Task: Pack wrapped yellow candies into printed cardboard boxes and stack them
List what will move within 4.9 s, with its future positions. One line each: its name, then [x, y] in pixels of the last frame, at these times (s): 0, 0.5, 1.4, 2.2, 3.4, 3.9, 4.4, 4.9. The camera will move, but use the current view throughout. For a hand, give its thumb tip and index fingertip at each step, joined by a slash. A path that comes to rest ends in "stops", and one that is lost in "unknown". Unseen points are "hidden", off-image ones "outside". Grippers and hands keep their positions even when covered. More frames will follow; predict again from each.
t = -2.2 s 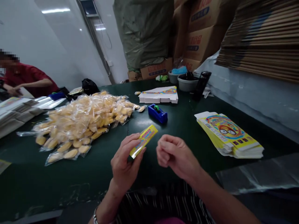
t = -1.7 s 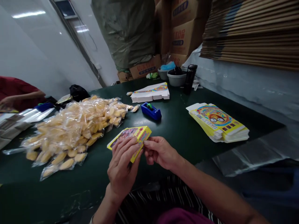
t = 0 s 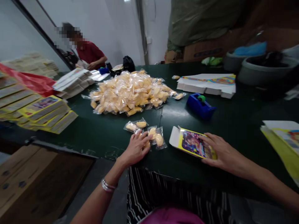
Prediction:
yellow printed cardboard box: [194, 143] [198, 147] stops
wrapped yellow candy: hidden hidden [148, 142] [151, 146] [154, 143] [145, 134] [180, 137] hidden
wrapped yellow candy: [141, 124] [141, 124] [141, 124] [149, 139] hidden hidden hidden hidden
wrapped yellow candy: [159, 139] [160, 130] [181, 137] hidden hidden hidden hidden hidden
left hand: [146, 147]/[151, 137] [159, 136]/[164, 135] [181, 143]/[185, 141] [146, 148]/[146, 148] [174, 142]/[178, 139] [145, 134]/[146, 134] [181, 139]/[183, 143] [187, 134]/[187, 132]
right hand: [203, 158]/[198, 137] [211, 166]/[204, 140] [211, 166]/[202, 141] [209, 163]/[201, 141] stops

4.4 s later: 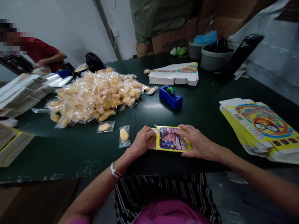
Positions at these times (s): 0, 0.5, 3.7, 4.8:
yellow printed cardboard box: [173, 139] [171, 141] [159, 216] hidden
left hand: [154, 136]/[156, 140] [155, 131]/[157, 128] [147, 190]/[148, 193] unknown
right hand: [183, 153]/[174, 131] [181, 153]/[173, 132] [164, 185]/[166, 185] [175, 88]/[175, 91]

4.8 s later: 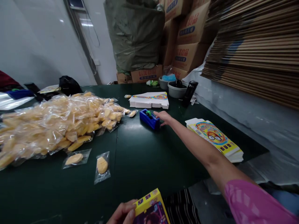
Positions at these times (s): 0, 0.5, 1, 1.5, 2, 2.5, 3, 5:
yellow printed cardboard box: hidden hidden [154, 218] [138, 174] [133, 170] [127, 189] [120, 209] hidden
right hand: [153, 112]/[154, 115] [155, 116]/[155, 117] [156, 119]/[156, 120] [166, 181]/[170, 192] [144, 173]/[139, 177] [149, 170]/[155, 165] [124, 190]/[123, 179] unknown

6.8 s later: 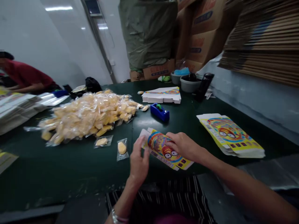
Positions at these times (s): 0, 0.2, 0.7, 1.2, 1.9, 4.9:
yellow printed cardboard box: [166, 149] [156, 149] [160, 155] [153, 166] [176, 199] hidden
left hand: [147, 146]/[142, 136] [149, 149]/[148, 145] [146, 152]/[149, 154] [144, 157]/[136, 147] [154, 169]/[154, 171] unknown
right hand: [168, 141]/[168, 143] [160, 145]/[160, 145] [153, 151]/[152, 149] [159, 152]/[155, 142] [176, 164]/[177, 161] [165, 112]/[164, 114]

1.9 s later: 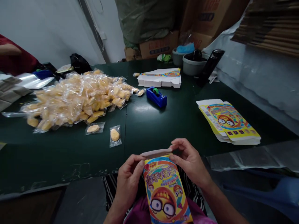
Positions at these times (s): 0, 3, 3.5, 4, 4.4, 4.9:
yellow printed cardboard box: [164, 190] hidden [155, 158] [140, 128] [137, 130] [147, 136]
right hand: [169, 154]/[170, 151] [162, 98]/[160, 100] [161, 98]/[161, 100] [168, 123]/[169, 132] [148, 134]/[149, 142] [144, 133]/[150, 133]

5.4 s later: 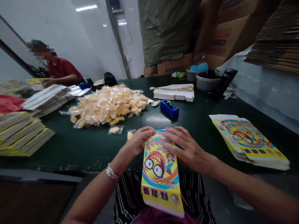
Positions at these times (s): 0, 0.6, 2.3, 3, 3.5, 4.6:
yellow printed cardboard box: [160, 171] [168, 139] [170, 141] [175, 141] stops
wrapped yellow candy: [114, 129] [125, 129] [156, 130] hidden hidden hidden
wrapped yellow candy: [130, 135] [133, 138] [154, 140] hidden hidden hidden
wrapped yellow candy: [156, 103] [156, 103] [157, 101] [156, 136] [157, 134] [159, 137]
left hand: [158, 133]/[155, 134] [135, 138]/[133, 133] [163, 101]/[162, 97] [151, 141]/[161, 143] [155, 138]/[158, 139] [161, 140]/[164, 132]
right hand: [175, 149]/[165, 143] [173, 150]/[170, 132] [179, 152]/[170, 133] [182, 153]/[174, 135] [181, 153]/[174, 135] [182, 153]/[177, 134]

